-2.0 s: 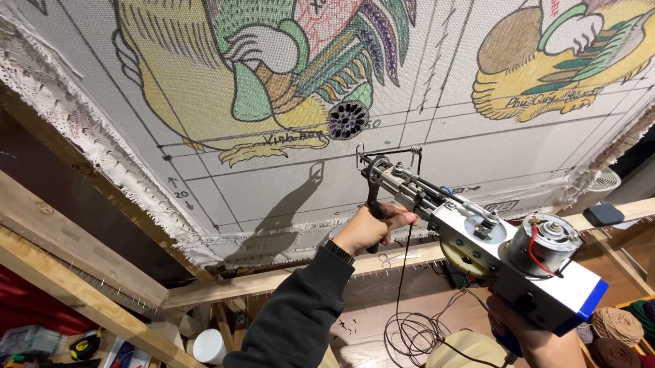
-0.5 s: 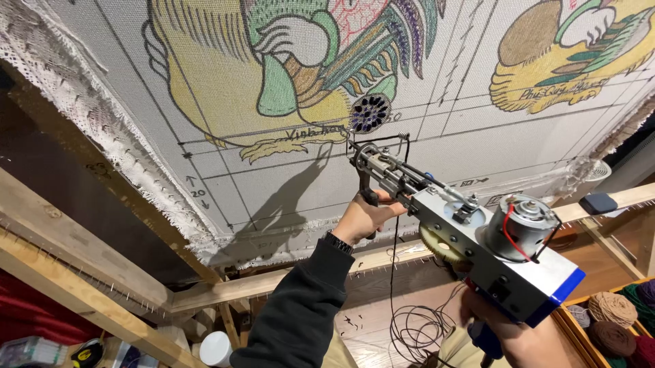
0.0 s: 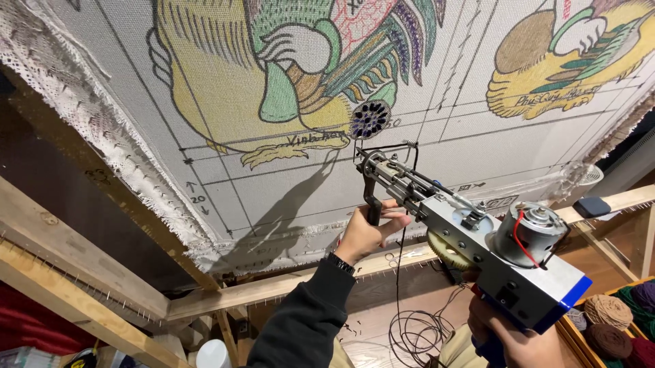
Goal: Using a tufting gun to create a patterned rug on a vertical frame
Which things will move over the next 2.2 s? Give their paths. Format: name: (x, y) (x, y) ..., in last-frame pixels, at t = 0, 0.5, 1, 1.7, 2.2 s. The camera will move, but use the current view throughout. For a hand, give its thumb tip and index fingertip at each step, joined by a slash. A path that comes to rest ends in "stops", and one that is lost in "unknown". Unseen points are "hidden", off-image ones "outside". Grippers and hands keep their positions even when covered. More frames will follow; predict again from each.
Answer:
silver and blue tufting gun: (479, 240) (480, 236) (474, 232) (474, 232) (468, 226)
left hand: (407, 218)/(400, 203) (414, 205)/(406, 199) (409, 203)/(400, 199) stops
right hand: (488, 313)/(499, 291) (485, 315)/(506, 292) (468, 302)/(475, 284) (470, 298)/(477, 284) (461, 293)/(465, 277)

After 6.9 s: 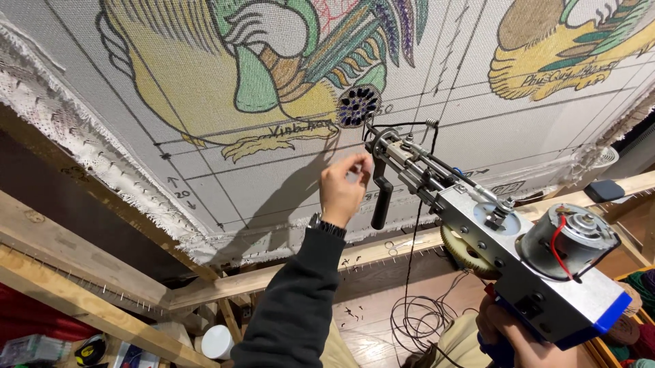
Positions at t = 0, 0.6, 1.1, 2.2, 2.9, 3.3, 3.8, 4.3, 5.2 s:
silver and blue tufting gun: (501, 241) (485, 239) (488, 237) (474, 223) (477, 227) (466, 217) (422, 198) (433, 199) (430, 190)
black yarn strand: (410, 261) (397, 267) (392, 266) (393, 261) (392, 262) (393, 255) (389, 251) (398, 254) (395, 239)
left hand: (368, 164)/(368, 161) (415, 216)/(404, 223) (410, 220)/(404, 224) (408, 213)/(408, 208) (409, 215)/(407, 210) (404, 200)/(404, 198) (379, 178)/(380, 172) (382, 174)/(379, 173) (375, 167)/(372, 165)
right hand: (489, 307)/(489, 294) (486, 313)/(495, 294) (487, 310)/(492, 294) (471, 294)/(472, 282) (466, 291)/(461, 277) (459, 290)/(462, 276) (418, 270)/(430, 238) (415, 263)/(416, 266) (411, 253)/(414, 254)

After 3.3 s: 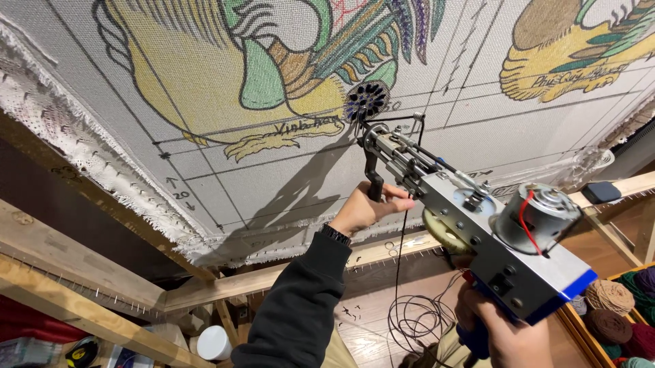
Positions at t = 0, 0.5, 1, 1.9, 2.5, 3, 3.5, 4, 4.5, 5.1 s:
silver and blue tufting gun: (477, 220) (430, 200) (442, 201) (438, 191) (469, 207) (526, 240) (515, 249) (503, 250) (442, 254) (296, 222)
black yarn strand: (399, 258) (393, 253) (404, 256) (400, 241) (413, 252) (438, 270) (427, 280) (424, 281) (402, 296) (425, 270)
left hand: (412, 202)/(411, 200) (385, 178)/(385, 172) (389, 174)/(385, 174) (382, 167)/(377, 166) (406, 190)/(402, 186) (441, 218)/(446, 213) (436, 228)/(439, 231) (431, 226)/(431, 226) (382, 238)/(376, 246) (276, 233)/(276, 244)
right hand: (469, 295)/(472, 280) (429, 274)/(440, 242) (425, 267)/(425, 270) (420, 256)/(422, 257) (456, 281)/(462, 274) (520, 317)/(519, 290) (520, 320)/(509, 295) (510, 320)/(503, 297) (531, 292)/(512, 280) (474, 289)/(467, 287)

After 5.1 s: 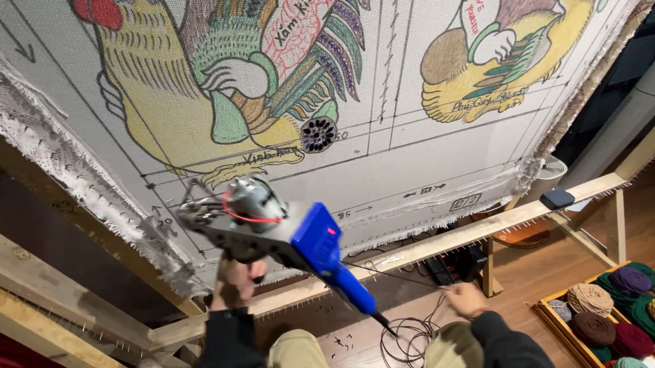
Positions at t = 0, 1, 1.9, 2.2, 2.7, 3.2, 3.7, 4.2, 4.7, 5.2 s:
silver and blue tufting gun: (268, 233) (307, 241) (355, 215) (382, 220) (428, 229) (420, 228) (412, 228) (412, 228) (410, 225) (405, 221)
black yarn strand: (401, 279) (416, 169) (304, 311) (312, 297) (307, 263) (296, 253) (290, 243) (302, 250) (292, 253) (292, 251)
left hand: (251, 244)/(251, 253) (263, 252)/(267, 258) (297, 231)/(304, 230) (319, 230)/(321, 228) (353, 213)/(356, 209) (336, 231)/(351, 201) (342, 207)/(346, 195) (353, 214)/(358, 218) (348, 214)/(351, 217) (344, 209)/(352, 207)
right hand: (445, 291)/(440, 290) (437, 55)/(421, 71) (388, 267)/(388, 267) (401, 271)/(401, 270) (431, 286)/(432, 283) (408, 286)/(408, 274) (405, 287)/(406, 275) (402, 289)/(400, 277) (403, 288)/(401, 272) (396, 284)/(395, 284)

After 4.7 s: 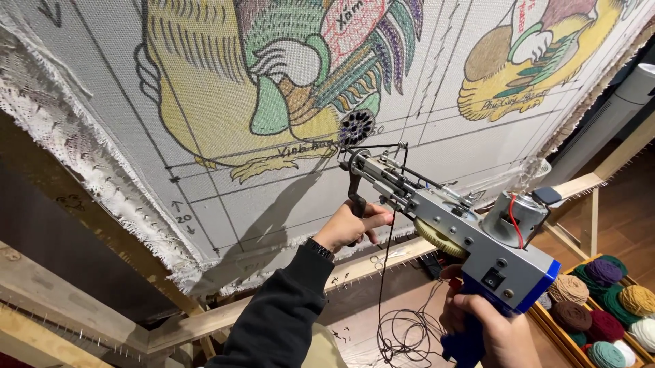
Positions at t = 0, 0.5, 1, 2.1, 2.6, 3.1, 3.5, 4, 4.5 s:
silver and blue tufting gun: (461, 231) (457, 227) (444, 214) (409, 203) (408, 194) (409, 187) (415, 186) (436, 198) (476, 233)
black yarn strand: (384, 270) (385, 268) (378, 261) (348, 235) (348, 235) (348, 235) (348, 235) (348, 235) (396, 278)
left hand: (392, 218)/(391, 221) (388, 213)/(393, 211) (381, 203)/(384, 204) (336, 176)/(328, 193) (332, 171)/(322, 190) (330, 167)/(324, 179) (333, 162)/(324, 179) (360, 179)/(353, 187) (401, 221)/(397, 217)
right hand: (456, 296)/(449, 279) (452, 293)/(449, 292) (438, 282)/(434, 276) (393, 261)/(385, 241) (391, 254)/(385, 235) (390, 247)/(386, 233) (395, 244)/(389, 228) (420, 262)/(405, 237) (472, 309)/(467, 299)

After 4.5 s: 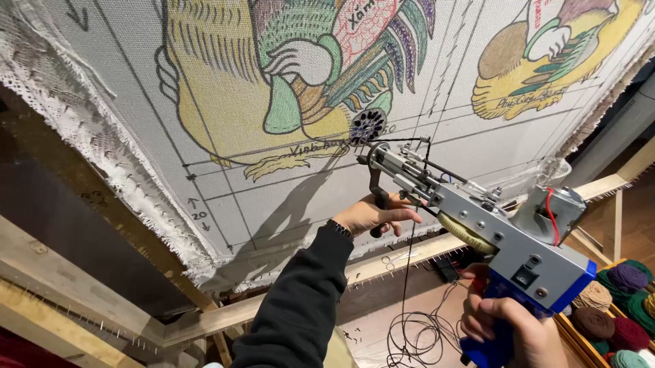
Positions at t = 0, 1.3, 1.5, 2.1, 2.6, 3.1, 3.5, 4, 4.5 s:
silver and blue tufting gun: (489, 227) (503, 231) (497, 229) (481, 220) (474, 215) (447, 211) (420, 220) (443, 232) (416, 203)
black yarn strand: (408, 266) (400, 263) (387, 264) (389, 258) (380, 254) (383, 249) (382, 253) (391, 265) (373, 218)
left hand: (414, 215)/(409, 211) (419, 220)/(421, 227) (411, 225)/(405, 233) (403, 217)/(406, 223) (403, 211)/(403, 215) (396, 199)/(389, 202) (374, 190)/(362, 190) (381, 197)/(381, 198) (351, 177)/(356, 187)
right hand: (485, 302)/(480, 293) (507, 304)/(481, 284) (501, 300)/(475, 281) (482, 296)/(476, 284) (472, 289)/(449, 260) (437, 282)/(424, 258) (411, 287)/(418, 289) (429, 299)/(425, 282) (390, 254)/(387, 248)

